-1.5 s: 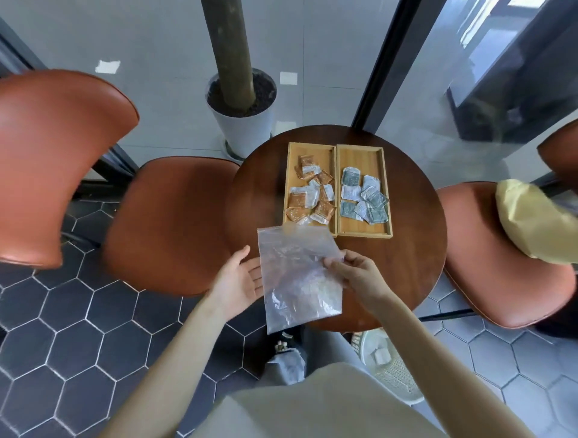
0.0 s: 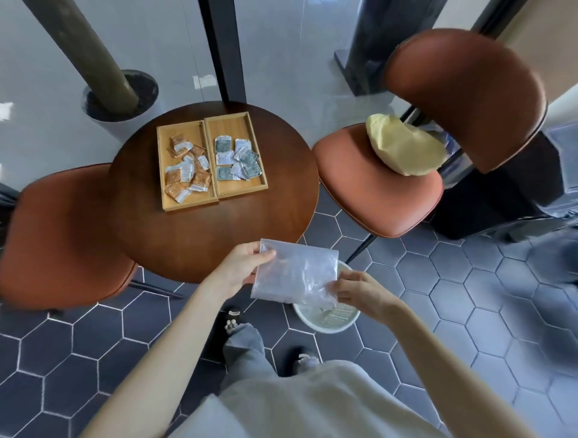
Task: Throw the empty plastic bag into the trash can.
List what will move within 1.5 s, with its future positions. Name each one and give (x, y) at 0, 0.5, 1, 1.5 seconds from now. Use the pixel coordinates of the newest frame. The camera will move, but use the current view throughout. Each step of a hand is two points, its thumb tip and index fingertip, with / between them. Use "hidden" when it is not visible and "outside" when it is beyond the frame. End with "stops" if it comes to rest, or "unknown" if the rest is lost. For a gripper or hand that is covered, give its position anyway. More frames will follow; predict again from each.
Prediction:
clear plastic bag: (296, 274) (349, 281) (347, 283) (320, 289)
left hand: (275, 253)/(282, 252) (311, 270)/(309, 268) (305, 269)/(295, 238) (298, 258)/(294, 239)
right hand: (324, 291)/(320, 287) (375, 299)/(379, 300) (355, 300)/(358, 298) (329, 301)/(332, 301)

